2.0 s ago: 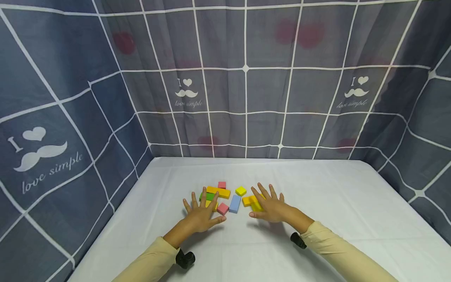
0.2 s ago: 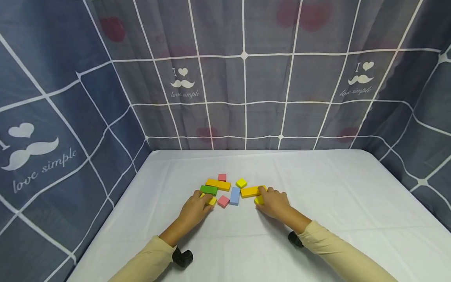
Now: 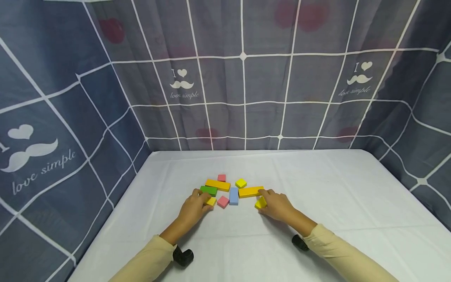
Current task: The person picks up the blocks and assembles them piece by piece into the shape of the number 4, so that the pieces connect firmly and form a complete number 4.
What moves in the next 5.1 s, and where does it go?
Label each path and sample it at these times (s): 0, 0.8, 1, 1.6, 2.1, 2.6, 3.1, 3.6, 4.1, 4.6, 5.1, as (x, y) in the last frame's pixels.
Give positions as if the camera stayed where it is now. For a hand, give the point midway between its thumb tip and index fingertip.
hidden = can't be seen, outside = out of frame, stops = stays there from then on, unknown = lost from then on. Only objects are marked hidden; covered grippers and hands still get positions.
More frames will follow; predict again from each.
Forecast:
pale yellow rectangular block: (209, 201) (205, 199) (205, 199) (215, 207) (234, 227) (249, 252) (248, 253) (251, 256) (250, 253) stops
bright yellow rectangular block: (261, 203) (261, 207) (260, 207) (260, 209) (257, 211) (253, 221) (248, 225) stops
left hand: (210, 205) (201, 201) (201, 202) (212, 211) (233, 231) (248, 256) (249, 258) (252, 266) (252, 265) (250, 262) (250, 262)
right hand: (257, 204) (259, 209) (260, 210) (260, 212) (255, 216) (251, 225) (247, 229) stops

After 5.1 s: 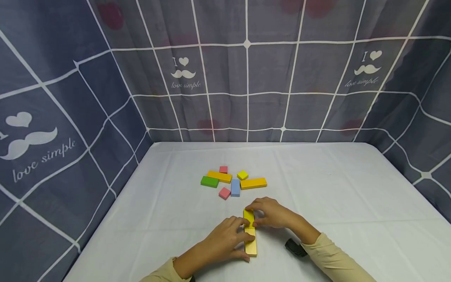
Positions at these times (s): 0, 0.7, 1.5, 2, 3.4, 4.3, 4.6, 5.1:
small yellow square block: (242, 175) (242, 175) (242, 175) (242, 175) (239, 169) (243, 181) (245, 188) (245, 192)
long orange-yellow block: (253, 183) (253, 183) (253, 183) (253, 183) (257, 168) stops
right hand: (248, 220) (248, 220) (247, 220) (247, 216) (240, 180) (246, 193) (248, 201) (248, 203)

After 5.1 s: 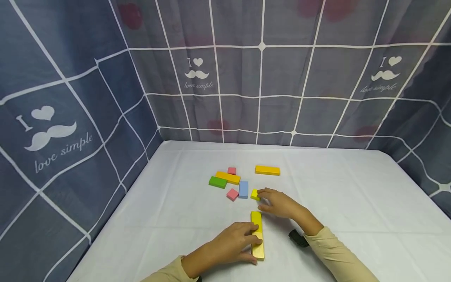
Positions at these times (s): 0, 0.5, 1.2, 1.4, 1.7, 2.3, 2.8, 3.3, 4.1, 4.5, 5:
small yellow square block: (255, 194) (255, 204) stops
right hand: (257, 205) (258, 214) (259, 217) stops

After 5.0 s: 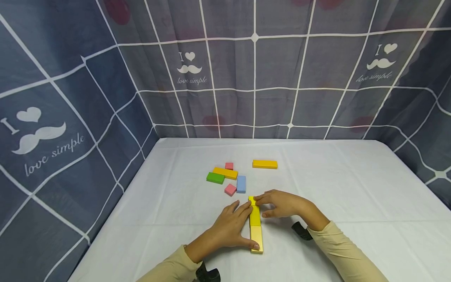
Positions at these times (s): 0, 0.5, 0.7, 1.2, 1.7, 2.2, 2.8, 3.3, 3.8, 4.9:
light blue rectangular block: (241, 184) (241, 184) (241, 184) (241, 184) (241, 184) (241, 184) (241, 185) (248, 187) (260, 189) (268, 201)

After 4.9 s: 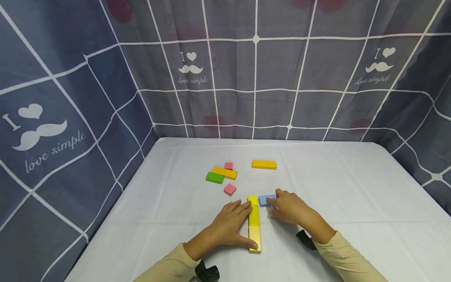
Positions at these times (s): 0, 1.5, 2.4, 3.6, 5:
right hand: (268, 209) (257, 215) (254, 220) (261, 209) (262, 173)

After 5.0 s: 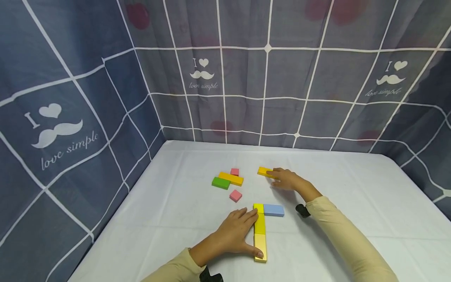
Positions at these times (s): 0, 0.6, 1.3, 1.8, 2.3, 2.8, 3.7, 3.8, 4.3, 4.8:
long orange-yellow block: (268, 173) (263, 183) (263, 184) (262, 184) (259, 185) (258, 189) stops
right hand: (269, 180) (263, 189) (264, 186) (262, 185) (258, 186) (256, 192) (257, 193) (257, 194) (256, 194) (258, 199)

